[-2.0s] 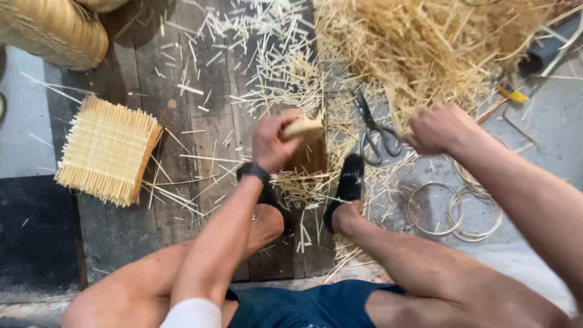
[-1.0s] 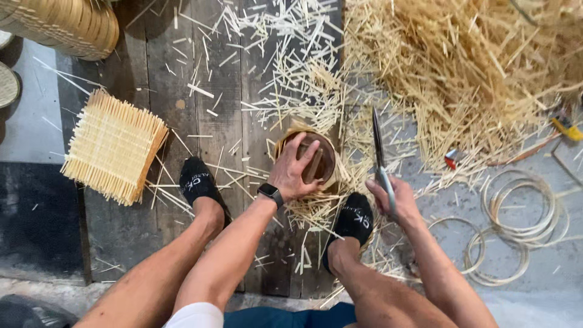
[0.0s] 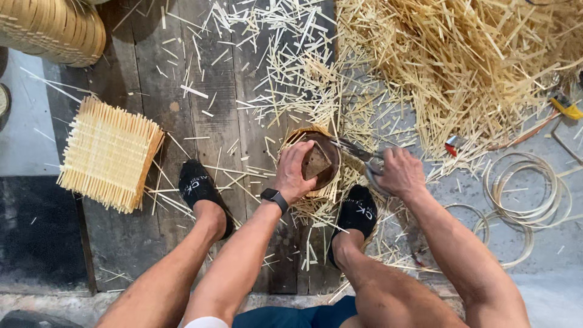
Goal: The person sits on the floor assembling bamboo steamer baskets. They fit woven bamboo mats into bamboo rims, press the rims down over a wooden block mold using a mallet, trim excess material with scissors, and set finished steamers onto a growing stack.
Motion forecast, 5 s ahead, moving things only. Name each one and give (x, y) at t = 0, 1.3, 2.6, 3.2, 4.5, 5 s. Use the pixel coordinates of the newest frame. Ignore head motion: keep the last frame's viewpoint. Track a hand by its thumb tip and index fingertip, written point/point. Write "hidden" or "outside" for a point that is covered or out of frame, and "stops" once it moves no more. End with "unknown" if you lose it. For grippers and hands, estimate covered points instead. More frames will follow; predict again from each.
large metal scissors: (364, 157) (354, 150) (355, 152) (361, 154) (398, 137) (398, 137)
round dark wooden block mold: (315, 161) (315, 163) (314, 163) (305, 161) (317, 175) (314, 173)
round woven bamboo steamer basket: (311, 159) (310, 160) (311, 160) (305, 159) (320, 170) (316, 171)
left hand: (314, 178)/(312, 142) (314, 182)/(315, 140) (315, 179)/(315, 145) (315, 183)/(295, 142) (311, 142)/(308, 140) (288, 159)/(286, 160)
right hand: (368, 168)/(385, 157) (366, 160)/(380, 147) (365, 161)/(380, 147) (368, 157)/(375, 146) (337, 162)/(340, 156) (340, 175)/(340, 174)

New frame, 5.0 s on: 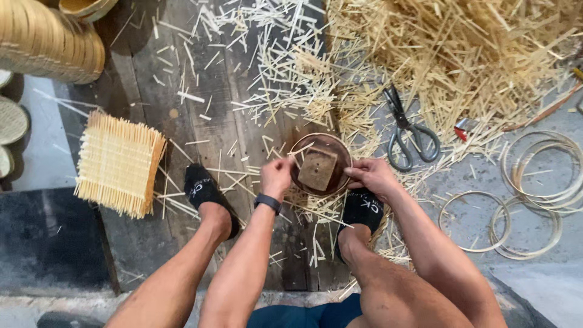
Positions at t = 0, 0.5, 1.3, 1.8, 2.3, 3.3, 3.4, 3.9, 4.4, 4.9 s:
round dark wooden block mold: (320, 167) (318, 159) (329, 156) (362, 156) (336, 160) (304, 140) (304, 140) hidden hidden hidden
round woven bamboo steamer basket: (321, 165) (317, 160) (319, 136) (270, 112) hidden hidden hidden hidden hidden hidden
square woven bamboo mat: (118, 165) (118, 165) (118, 165) (118, 165) (118, 165) (50, 147) (78, 107) (297, 147) (284, 159) (292, 161)
left hand: (292, 154)/(290, 155) (293, 164)/(297, 164) (310, 148)/(306, 131) (239, 95)/(241, 95) (314, 135)/(315, 148) (92, 142)/(85, 136) (136, 141)/(123, 126) (277, 164)/(254, 146) (251, 167)/(245, 156) (241, 143)/(219, 127)
right hand: (345, 168)/(346, 166) (344, 170)/(342, 173) (333, 157)/(326, 144) (385, 162)/(363, 151) (355, 168)/(341, 145) (352, 140)/(344, 145) (354, 133)/(341, 138) (328, 151)/(328, 138) (354, 150)/(362, 138) (508, 169)/(510, 167)

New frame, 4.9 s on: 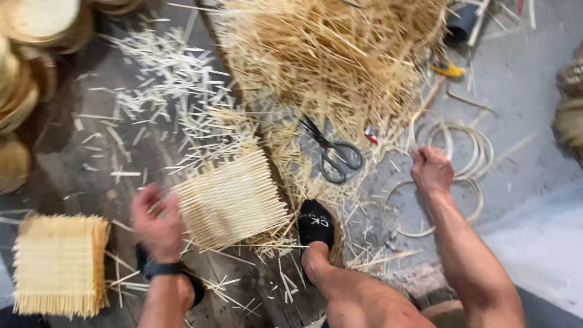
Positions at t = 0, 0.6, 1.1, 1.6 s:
thin bamboo rim ring: (432, 141) (276, 236) (262, 229) (236, 203)
left hand: (178, 196)/(153, 187) (211, 190)/(237, 200) (186, 179)/(207, 204) (190, 174)/(198, 185)
right hand: (412, 153)/(413, 150) (240, 197)/(244, 186) (217, 201)/(220, 188) (247, 151)/(254, 170)

